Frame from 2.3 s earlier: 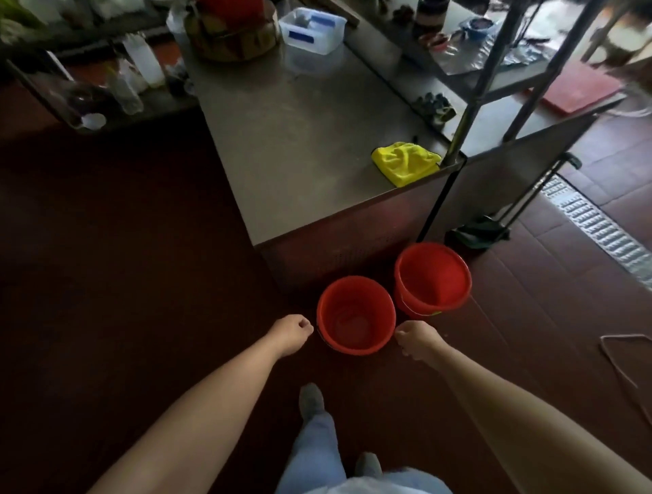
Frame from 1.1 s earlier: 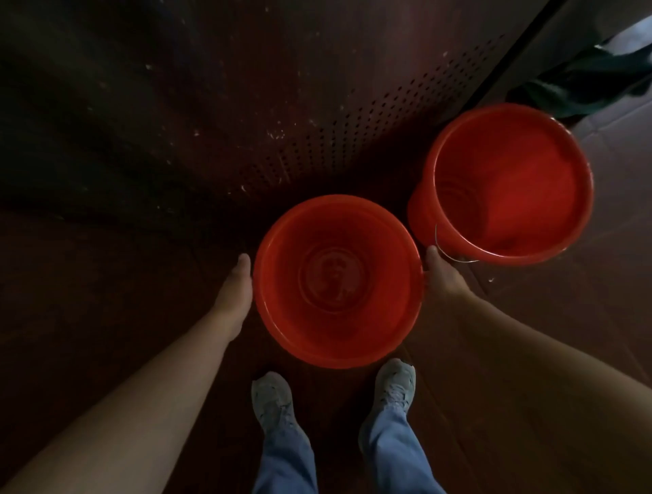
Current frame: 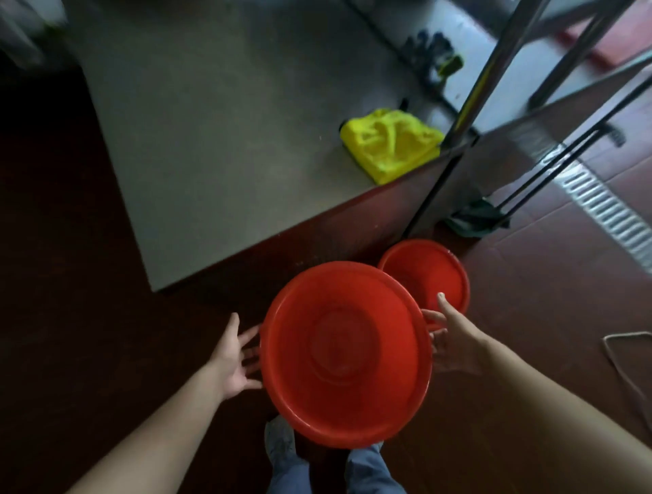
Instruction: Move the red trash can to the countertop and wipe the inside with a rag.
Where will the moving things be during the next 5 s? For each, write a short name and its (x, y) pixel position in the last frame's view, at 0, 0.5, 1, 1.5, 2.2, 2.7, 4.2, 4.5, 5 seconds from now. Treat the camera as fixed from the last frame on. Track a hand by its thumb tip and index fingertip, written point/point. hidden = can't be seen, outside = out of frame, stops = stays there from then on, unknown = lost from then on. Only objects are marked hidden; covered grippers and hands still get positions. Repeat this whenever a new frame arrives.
red plastic bucket: (345, 353) (369, 300) (324, 189) (224, 126) (187, 95) (184, 80) stops
yellow rag with black trim: (391, 144) (391, 144) (391, 144) (391, 144) (391, 144) (391, 144) (390, 134) (387, 128) (401, 111)
left hand: (235, 314)/(261, 328) (163, 205)/(223, 255) outside/(79, 101) outside outside outside (381, 175)/(378, 168) (384, 164)/(382, 154) (398, 89)/(391, 88)
right hand: (442, 292)/(419, 314) (571, 162)/(505, 237) outside/(493, 68) outside/(321, 8) outside outside (429, 159)/(420, 160) (410, 171)/(409, 144) (415, 116)/(415, 107)

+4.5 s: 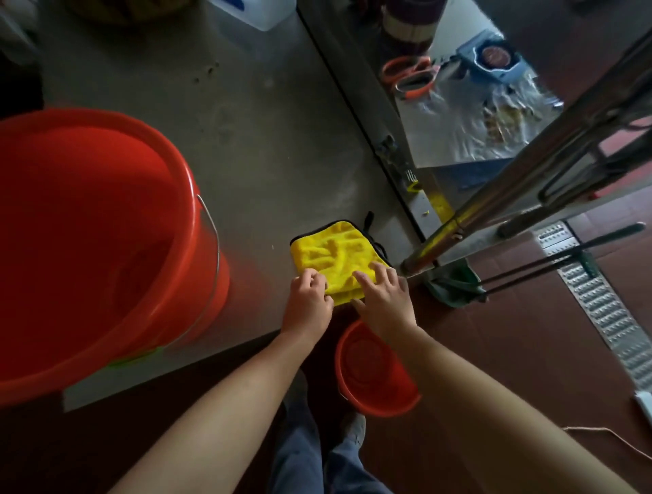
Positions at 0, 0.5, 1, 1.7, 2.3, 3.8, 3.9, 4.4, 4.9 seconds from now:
red plastic bucket: (102, 255) (102, 255) (102, 255) (102, 255) (82, 268) (126, 340) (125, 341) (87, 285) (69, 264)
yellow rag with black trim: (337, 259) (341, 267) (350, 238) (76, 190) (45, 372) (158, 442) (151, 443) (19, 474) (56, 365)
left hand: (325, 303)/(324, 294) (331, 265)/(326, 258) (324, 194)/(320, 167) outside outside outside outside outside outside
right hand: (353, 311)/(357, 280) (354, 277)/(357, 265) (363, 211)/(369, 198) (32, 136)/(42, 139) (27, 420)/(47, 391) outside/(115, 483) outside/(110, 486) outside outside

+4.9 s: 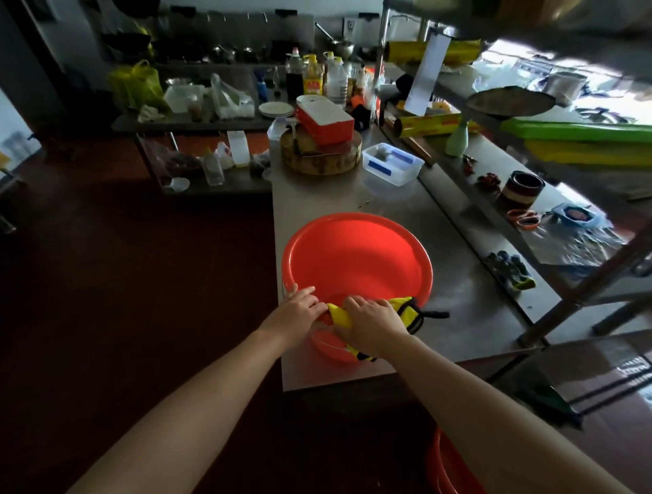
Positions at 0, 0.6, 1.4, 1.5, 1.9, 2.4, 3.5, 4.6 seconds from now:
red plastic bucket: (357, 280) (363, 281) (379, 285) (379, 286) (380, 285) (376, 282) (380, 282) (391, 289)
yellow rag with black trim: (379, 318) (401, 312) (421, 317) (420, 317) (431, 306) (419, 311) (426, 310) (444, 312)
left hand: (319, 315)/(327, 300) (326, 321)/(327, 301) (369, 339)/(366, 319) (371, 336)/(367, 321) (328, 312)/(338, 298) (354, 327)/(355, 314) (356, 333)/(355, 315) (333, 314)/(343, 300)
right hand: (329, 327)/(343, 306) (372, 335)/(371, 308) (393, 342)/(390, 313) (388, 344)/(387, 314) (409, 335)/(404, 307) (392, 334)/(392, 307) (394, 339)/(396, 313) (427, 344)/(422, 314)

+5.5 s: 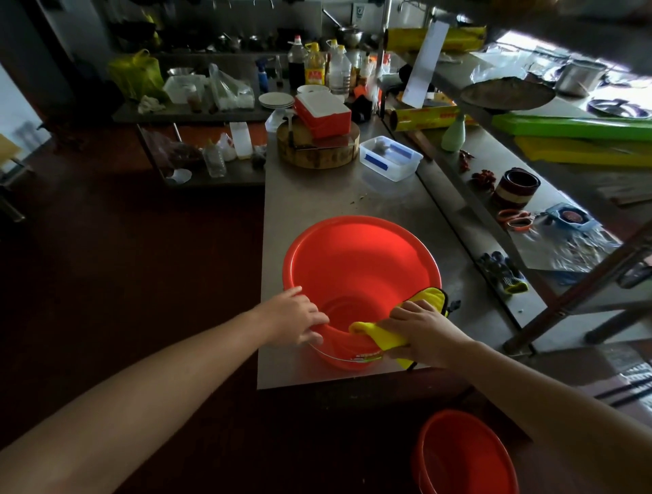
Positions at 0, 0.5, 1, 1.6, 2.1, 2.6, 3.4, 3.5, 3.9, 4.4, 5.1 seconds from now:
red plastic bucket: (362, 289) (362, 320) (358, 344) (387, 352) (395, 346) (395, 349) (383, 327) (381, 325) (380, 330) (392, 358) (388, 353)
yellow rag with black trim: (405, 323) (405, 373) (398, 404) (386, 409) (378, 383) (392, 350) (398, 339) (403, 336) (381, 370) (387, 375) (378, 387)
left hand: (324, 338)/(330, 318) (331, 415)/(326, 392) (303, 447)/(294, 403) (323, 444)/(323, 411) (343, 443)/(341, 412) (344, 438)/(343, 416) (360, 431)/(351, 404) (361, 431)/(350, 402) (353, 436)/(338, 404) (338, 449)/(334, 415) (343, 451)/(341, 414)
right hand: (383, 355)/(377, 325) (375, 433)/(367, 382) (368, 462)/(362, 416) (343, 414)/(347, 395) (343, 387)/(346, 369) (375, 370)/(376, 364) (378, 365)/(381, 354) (384, 364)/(387, 352) (354, 384)/(357, 368) (360, 393)/(364, 373) (350, 404)/(352, 383)

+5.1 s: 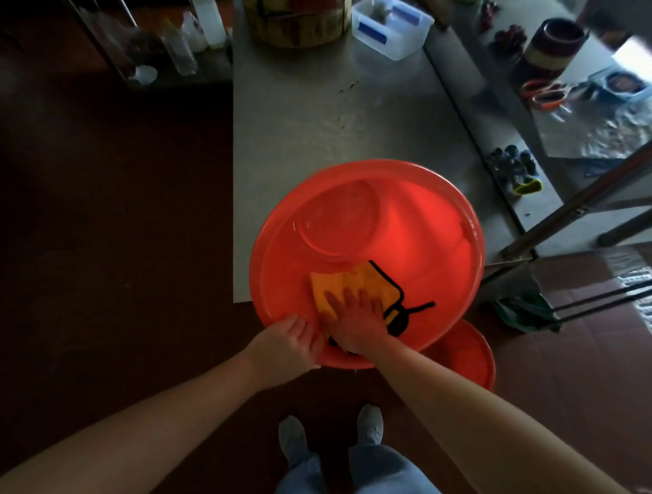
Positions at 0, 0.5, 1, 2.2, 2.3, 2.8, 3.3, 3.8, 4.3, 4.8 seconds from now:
red plastic bucket: (367, 262) (365, 259) (357, 246) (363, 249) (366, 252) (362, 239) (367, 259) (331, 243) (341, 236) (339, 235)
yellow rag with black trim: (357, 297) (383, 293) (370, 309) (363, 302) (361, 293) (355, 269) (365, 320) (362, 295) stops
left hand: (314, 359)/(313, 325) (313, 360)/(309, 329) (319, 352)/(311, 320) (313, 355)/(308, 322) (312, 355)/(308, 323) (314, 352)/(309, 319) (285, 352)/(282, 320) (228, 310)/(239, 290) (302, 330)/(303, 305) (266, 308)/(279, 284)
right hand: (324, 315)/(330, 294) (347, 323)/(351, 301) (338, 332)/(342, 307) (327, 320)/(335, 302) (327, 307)/(335, 291) (326, 288)/(334, 274) (334, 355)/(338, 319) (397, 373)/(368, 329) (366, 352)/(344, 311) (375, 337)/(345, 302)

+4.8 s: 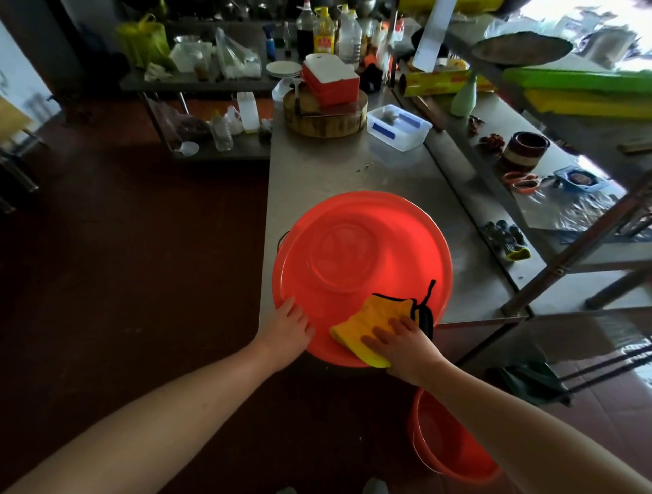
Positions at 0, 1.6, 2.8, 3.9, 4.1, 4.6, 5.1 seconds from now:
red plastic bucket: (363, 277) (378, 288) (375, 292) (373, 287) (370, 288) (374, 283) (370, 283)
yellow rag with black trim: (379, 327) (365, 301) (399, 303) (377, 336) (374, 331) (363, 296) (378, 332)
left hand: (298, 336)/(310, 316) (329, 365)/(331, 352) (324, 365)/(327, 346) (324, 360)/(323, 344) (321, 361)/(322, 346) (326, 359)/(330, 347) (325, 359)/(328, 343)
right hand: (392, 370)/(365, 337) (337, 309)/(346, 296) (376, 327)/(381, 311) (347, 348)/(354, 332) (347, 342)/(352, 326) (341, 309)/(347, 299) (349, 348)/(354, 330)

